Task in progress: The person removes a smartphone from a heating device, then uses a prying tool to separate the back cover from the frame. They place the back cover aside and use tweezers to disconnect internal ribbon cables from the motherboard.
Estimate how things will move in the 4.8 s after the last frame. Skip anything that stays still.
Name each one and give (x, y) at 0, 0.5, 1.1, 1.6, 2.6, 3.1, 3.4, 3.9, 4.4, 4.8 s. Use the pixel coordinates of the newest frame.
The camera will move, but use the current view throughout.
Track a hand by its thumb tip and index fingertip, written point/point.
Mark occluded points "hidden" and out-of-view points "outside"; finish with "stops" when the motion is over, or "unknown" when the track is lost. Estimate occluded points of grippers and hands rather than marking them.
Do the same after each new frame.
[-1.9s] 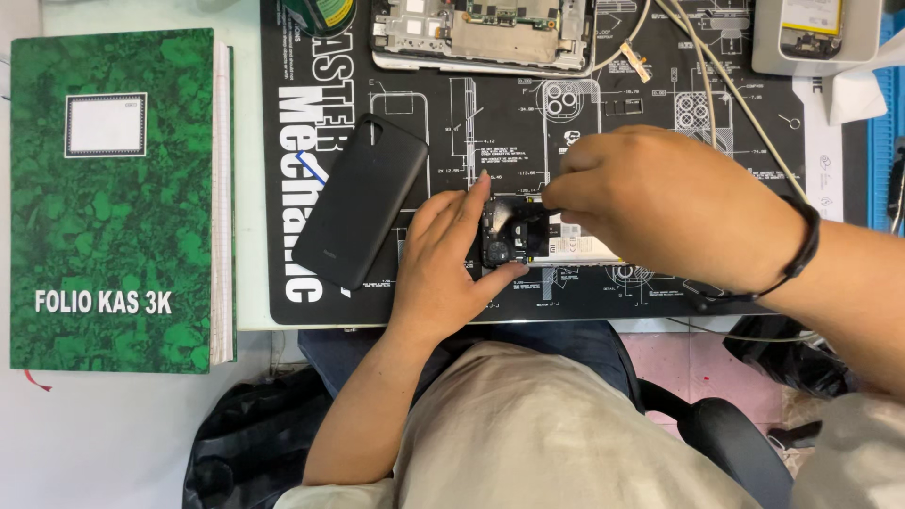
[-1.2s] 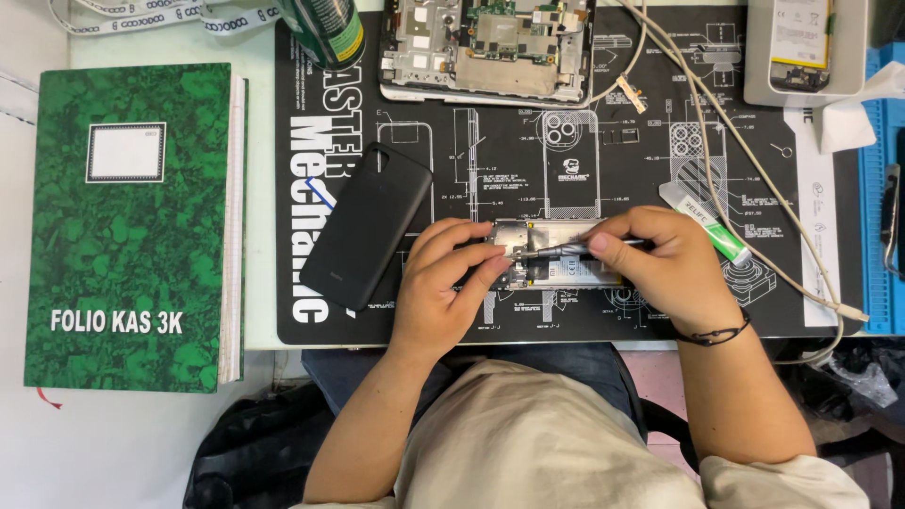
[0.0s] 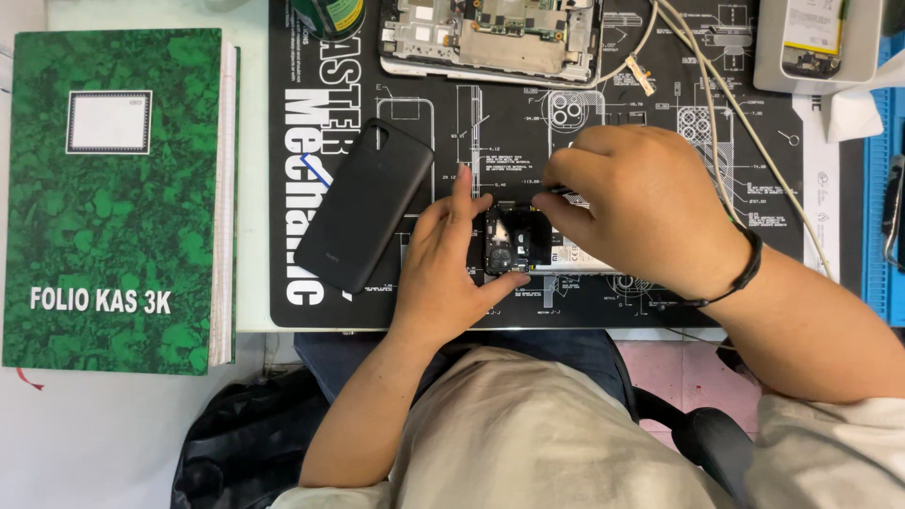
slim dark precision screwdriver: (557, 191) (533, 185) hidden hidden (514, 185) (585, 208) (578, 214) (578, 225) (569, 211) hidden
left hand: (524, 283)/(458, 167) (523, 283)/(457, 166) (524, 283)/(458, 167) (523, 284)/(459, 165) (525, 282)/(462, 164) (508, 243)/(499, 224) (501, 233)/(495, 226) (510, 245)/(502, 232) (526, 280)/(472, 167) (523, 281)/(468, 167)
right hand: (543, 206)/(560, 187) (529, 195)/(541, 178) (509, 194)/(534, 176) (503, 194)/(500, 166) (526, 184)/(528, 168) (603, 195)/(605, 204) (596, 197)/(605, 226) (597, 206)/(603, 239) (577, 200)/(602, 200) (536, 198)/(563, 187)

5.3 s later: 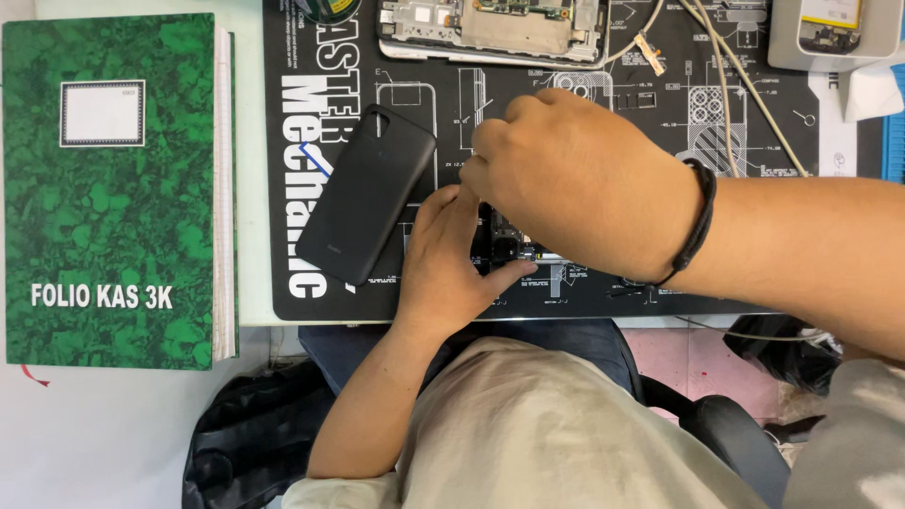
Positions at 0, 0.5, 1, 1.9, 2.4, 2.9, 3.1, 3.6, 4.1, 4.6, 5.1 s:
left hand: (531, 270)/(479, 173) (529, 270)/(481, 167) (530, 271)/(475, 159) (507, 226)/(501, 209) (531, 256)/(499, 175) (531, 266)/(491, 165) (530, 267)/(492, 168) (529, 266)/(496, 173) (528, 267)/(494, 171) (528, 267)/(498, 175) (524, 251)/(502, 198)
right hand: (510, 198)/(508, 180) (510, 197)/(500, 170) (521, 195)/(502, 165) (604, 181)/(606, 185) (586, 212)/(604, 199) (546, 228)/(567, 214) (529, 227)/(545, 215) (542, 231)/(515, 207) (548, 230)/(513, 204) (542, 233)/(505, 203) (606, 182)/(605, 174)

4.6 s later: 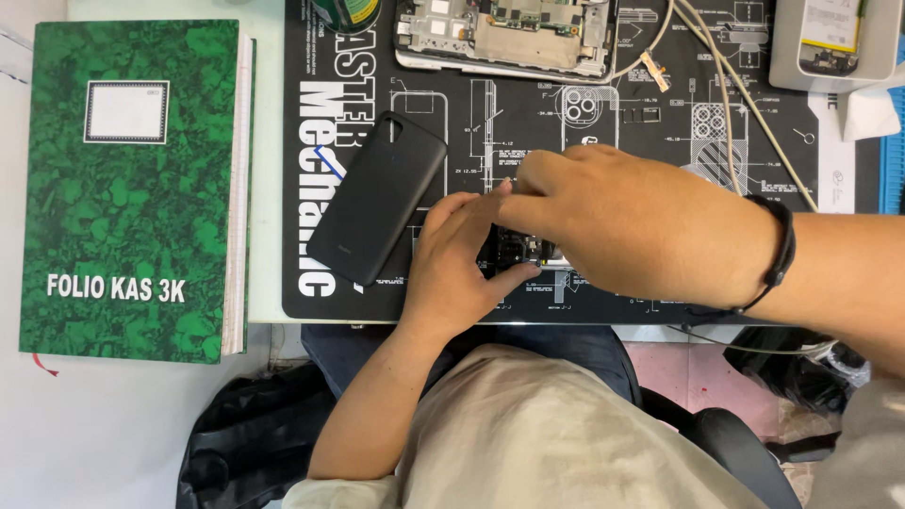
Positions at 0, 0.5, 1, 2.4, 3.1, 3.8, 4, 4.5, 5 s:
slim dark precision screwdriver: hidden (595, 199) (596, 215) (592, 230) hidden hidden (558, 234) (621, 220) (603, 226)
left hand: (534, 273)/(507, 183) (531, 257)/(511, 205) (522, 241)/(518, 223) (536, 279)/(514, 183) (538, 277)/(515, 184) (537, 278)/(515, 184) (536, 276)/(516, 190) (533, 256)/(526, 224) (536, 252)/(537, 223)
right hand: (551, 238)/(515, 209) (612, 191)/(611, 184) (613, 199)/(611, 214) (592, 233)/(614, 221) (579, 239)/(564, 218) (571, 245)/(550, 217) (576, 248)/(573, 227) (636, 212)/(632, 211) (614, 214)/(617, 234)

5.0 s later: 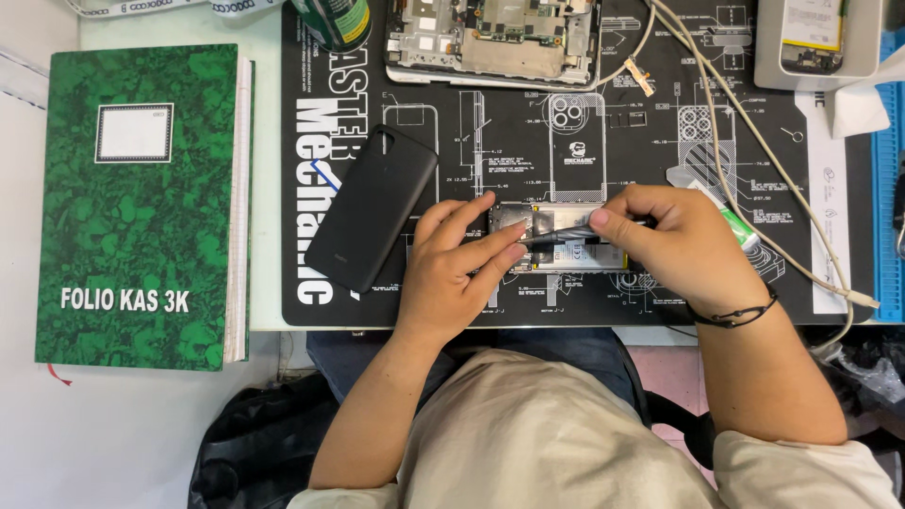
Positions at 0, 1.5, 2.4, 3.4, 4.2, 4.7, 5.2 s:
slim dark precision screwdriver: (588, 230) (555, 256) hidden hidden (584, 241) (595, 231) (591, 240)
left hand: (522, 257)/(522, 228) (516, 278)/(501, 194) (516, 277)/(503, 197) (516, 277)/(503, 197) (518, 282)/(510, 217) (514, 255)/(509, 240) (521, 260)/(523, 234)
right hand: (598, 218)/(603, 237) (576, 266)/(580, 250) (558, 269)/(580, 263) (565, 267)/(538, 241) (597, 255)/(591, 234) (610, 237)/(609, 223) (601, 259)/(602, 242)

